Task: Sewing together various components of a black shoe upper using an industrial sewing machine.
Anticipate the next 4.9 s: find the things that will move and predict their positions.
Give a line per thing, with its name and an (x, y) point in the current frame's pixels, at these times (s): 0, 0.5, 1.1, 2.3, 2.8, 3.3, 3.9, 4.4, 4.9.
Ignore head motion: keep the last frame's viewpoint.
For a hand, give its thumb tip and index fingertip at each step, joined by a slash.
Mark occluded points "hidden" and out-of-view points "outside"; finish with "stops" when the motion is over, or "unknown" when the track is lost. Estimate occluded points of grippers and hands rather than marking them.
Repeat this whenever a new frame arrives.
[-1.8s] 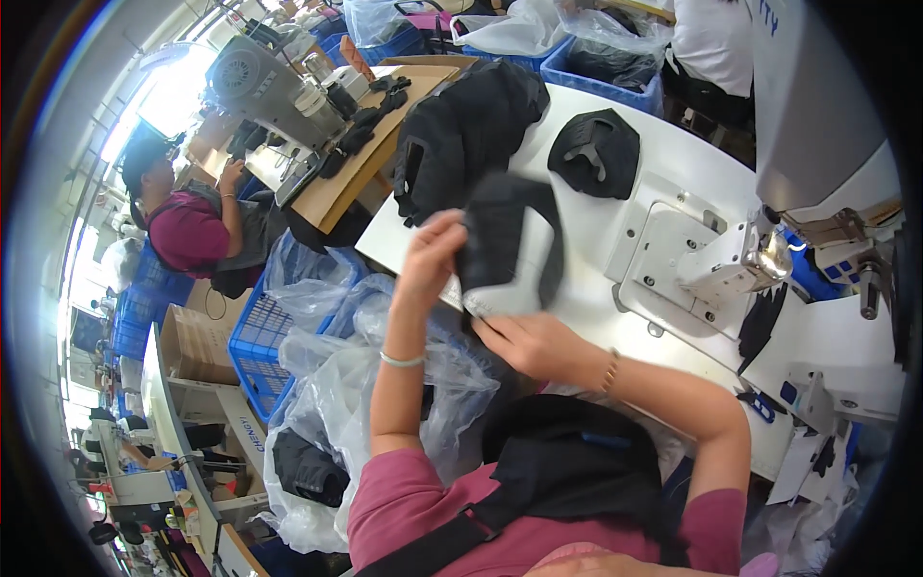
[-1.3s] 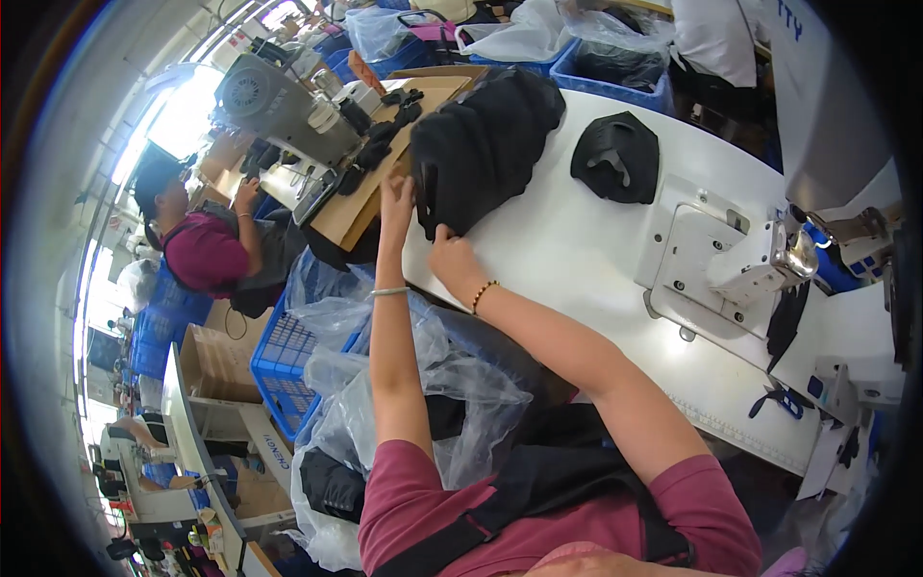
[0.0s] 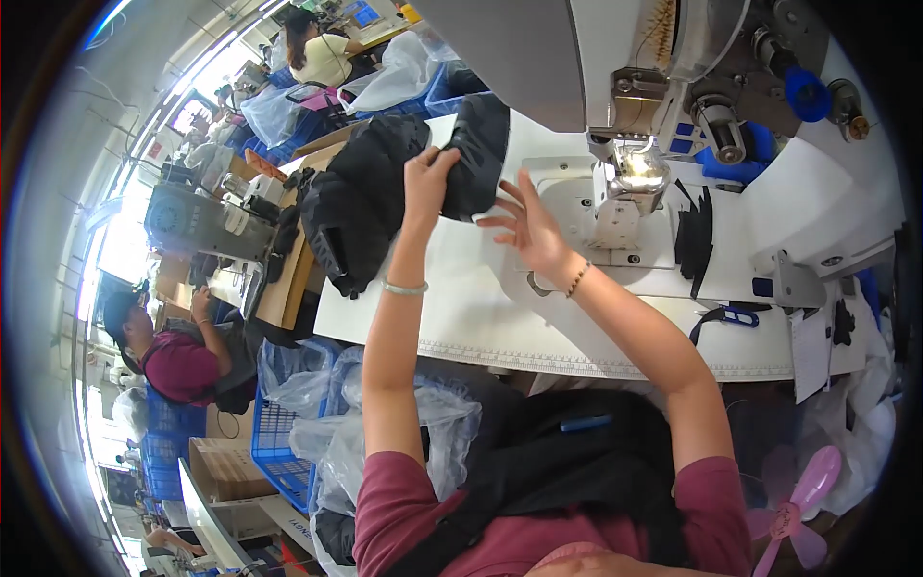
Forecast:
black shoe upper: (477, 153) (406, 210) (589, 222) (600, 205) (583, 209) stops
short black webbing strip: (705, 320) (705, 320) (705, 320) (705, 320) (708, 317) (685, 296) (680, 286) (674, 285) (664, 291)
left hand: (456, 152)/(458, 165) (370, 205)/(388, 207) (576, 174)/(579, 170) (591, 258)/(587, 244) (574, 279)/(577, 272) (648, 312)/(650, 304) (664, 311)/(659, 298) (648, 283)/(667, 271) (653, 303)/(652, 285)
right hand: (514, 183)/(498, 191) (477, 177)/(485, 176) (618, 215)/(610, 233) (690, 266)/(694, 259) (722, 339)/(721, 313) (687, 300)/(677, 307) (681, 285)/(688, 262) (673, 296)/(669, 293) (664, 298)/(670, 290)

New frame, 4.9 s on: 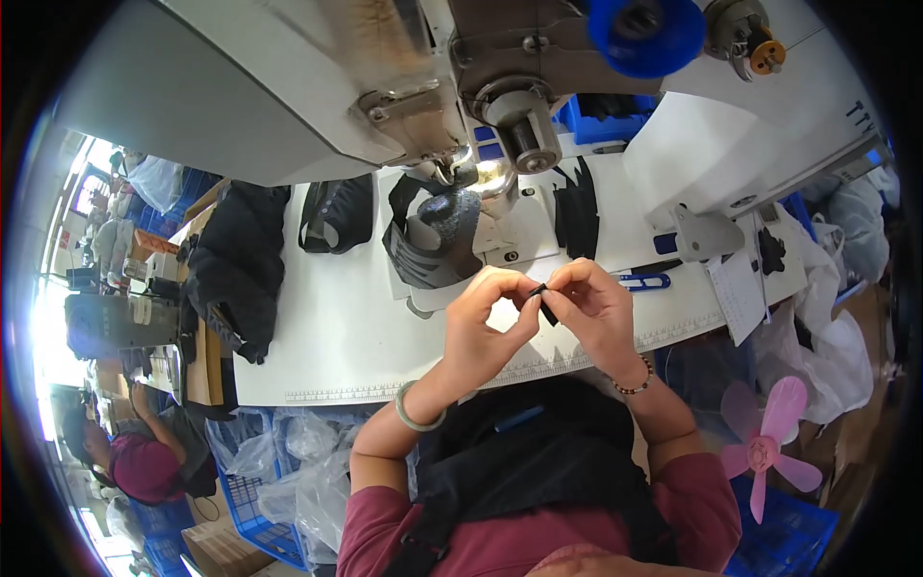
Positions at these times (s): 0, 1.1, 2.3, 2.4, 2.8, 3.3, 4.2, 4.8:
black shoe upper: (433, 231) (433, 231) (433, 231) (433, 231) (453, 241) (450, 230) (441, 233) (442, 249)
short black webbing strip: (541, 297) (512, 297) (482, 295) (432, 284) (427, 204) (428, 201) (430, 200) hidden
left hand: (538, 305)/(532, 287) (501, 293)/(496, 287) (482, 291)/(482, 283) (437, 264)/(439, 257) (439, 202)/(442, 212) (439, 194)/(442, 212) (440, 196)/(441, 207) (426, 192)/(420, 213)
right hand: (548, 297)/(553, 287) (530, 310)/(525, 275) (517, 304)/(510, 265) (503, 283)/(512, 239) (480, 219)/(513, 225) (479, 229)/(474, 203) (480, 238)/(465, 200) (485, 218)/(510, 210)

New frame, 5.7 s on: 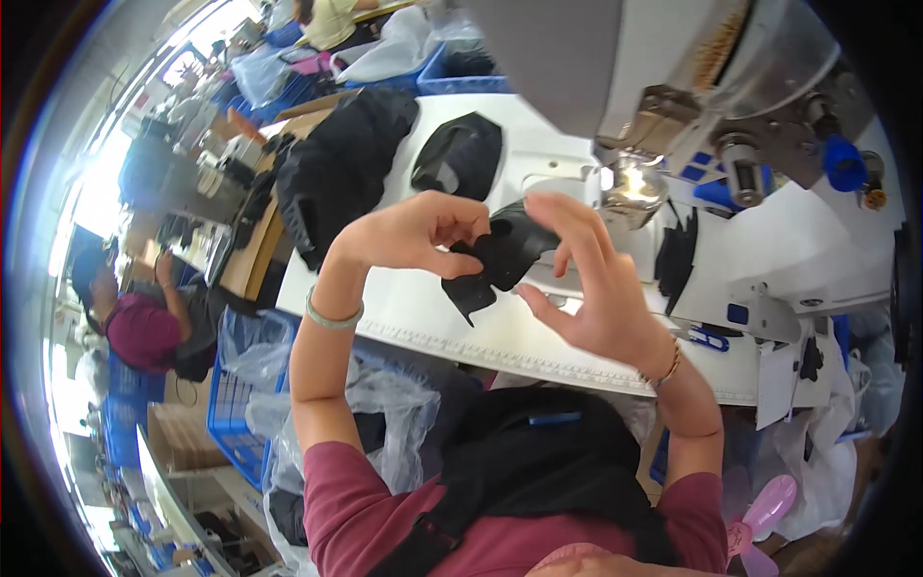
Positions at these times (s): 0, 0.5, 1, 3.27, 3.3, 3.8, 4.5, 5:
black shoe upper: (498, 255) (463, 247) (489, 256) (471, 255) (471, 256) (448, 279) (332, 207) (323, 206)
short black webbing strip: hidden hidden (508, 282) (500, 305) (500, 304) (479, 351) hidden hidden
left hand: (476, 269)/(467, 254) (463, 248)/(478, 188) (483, 251)/(485, 206) (495, 296)/(514, 296) (494, 294)/(513, 295) (409, 281)/(436, 269) (291, 226)/(292, 215) (478, 183)/(444, 185)
right hand: (531, 289)/(537, 209) (505, 248)/(498, 223) (531, 303)/(516, 291) (514, 280)/(512, 276) (512, 283)/(511, 278) (490, 344)/(481, 314) (337, 288)/(340, 288) (396, 320)/(385, 308)

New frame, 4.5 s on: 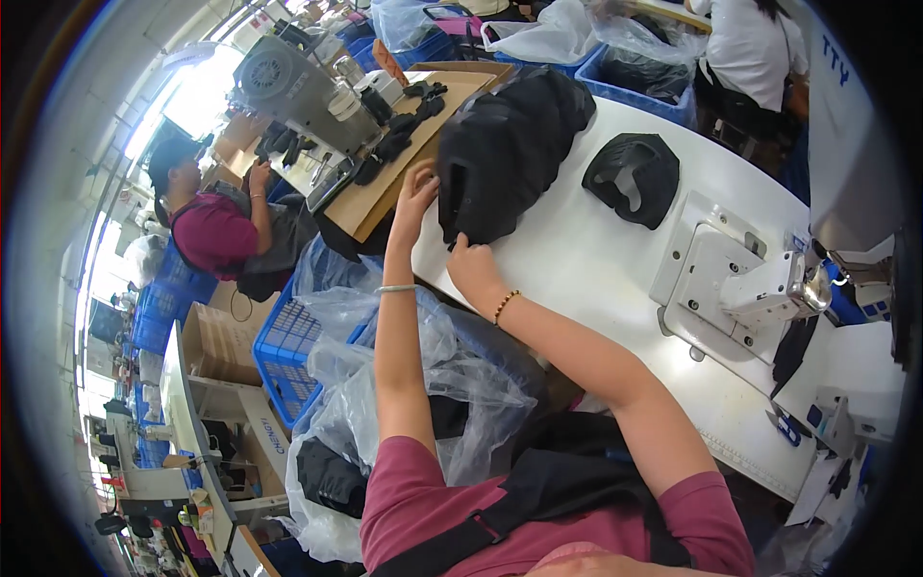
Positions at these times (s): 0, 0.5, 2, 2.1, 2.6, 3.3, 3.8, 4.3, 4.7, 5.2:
black shoe upper: (632, 179) (628, 168) (759, 288) (756, 291) (762, 280) stops
short black webbing strip: hidden hidden hidden hidden hidden (775, 354) (751, 380) (746, 376) (748, 374) (753, 366)
left hand: (430, 181)/(433, 170) (644, 207)/(607, 195) (760, 242)/(765, 247) (753, 239)/(758, 243) (747, 285)/(749, 270) (747, 374)/(773, 368) (743, 362)/(760, 347) (742, 367)/(752, 355) (745, 367)/(753, 358) (750, 365)/(747, 359)
right hand: (461, 261)/(463, 263) (523, 318)/(515, 301) (773, 300)/(766, 301) (772, 306)/(766, 305) (794, 366)/(802, 362) (790, 376)/(788, 373) (756, 383)/(757, 373) (754, 373)/(759, 369) (753, 369)/(760, 368) (759, 374)/(761, 366)

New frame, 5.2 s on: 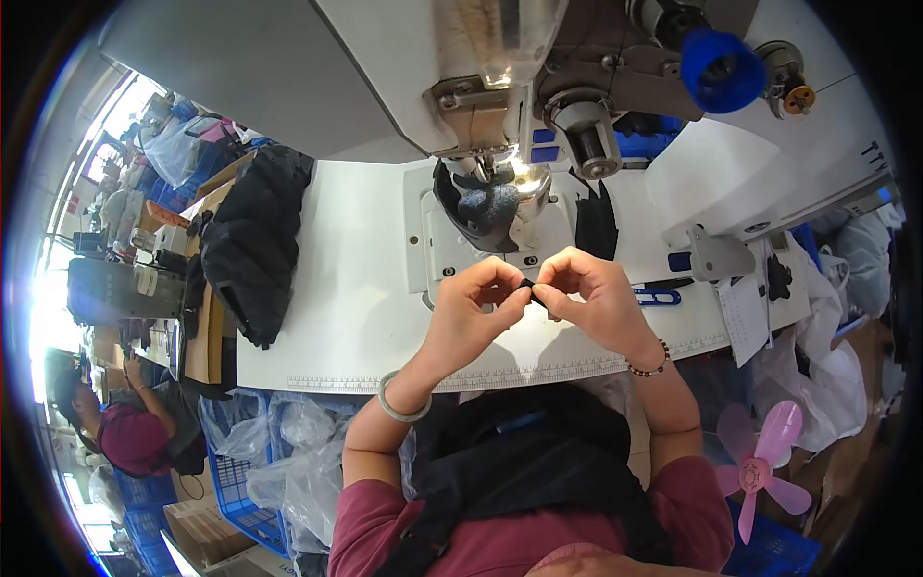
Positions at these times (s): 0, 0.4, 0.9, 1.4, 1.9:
black shoe upper: (477, 208) (477, 208) (483, 213) (483, 236) (484, 228)
short black webbing strip: (529, 290) (536, 284) (451, 190) (483, 205) (492, 211)
left hand: (526, 291)/(520, 288) (522, 283)/(519, 284) (444, 192)/(447, 188) (466, 198)/(466, 206) (470, 195)/(467, 207)
right hand: (540, 293)/(541, 283) (544, 297)/(546, 271) (495, 222)/(517, 217) (509, 229)/(526, 212) (506, 231)/(504, 204)

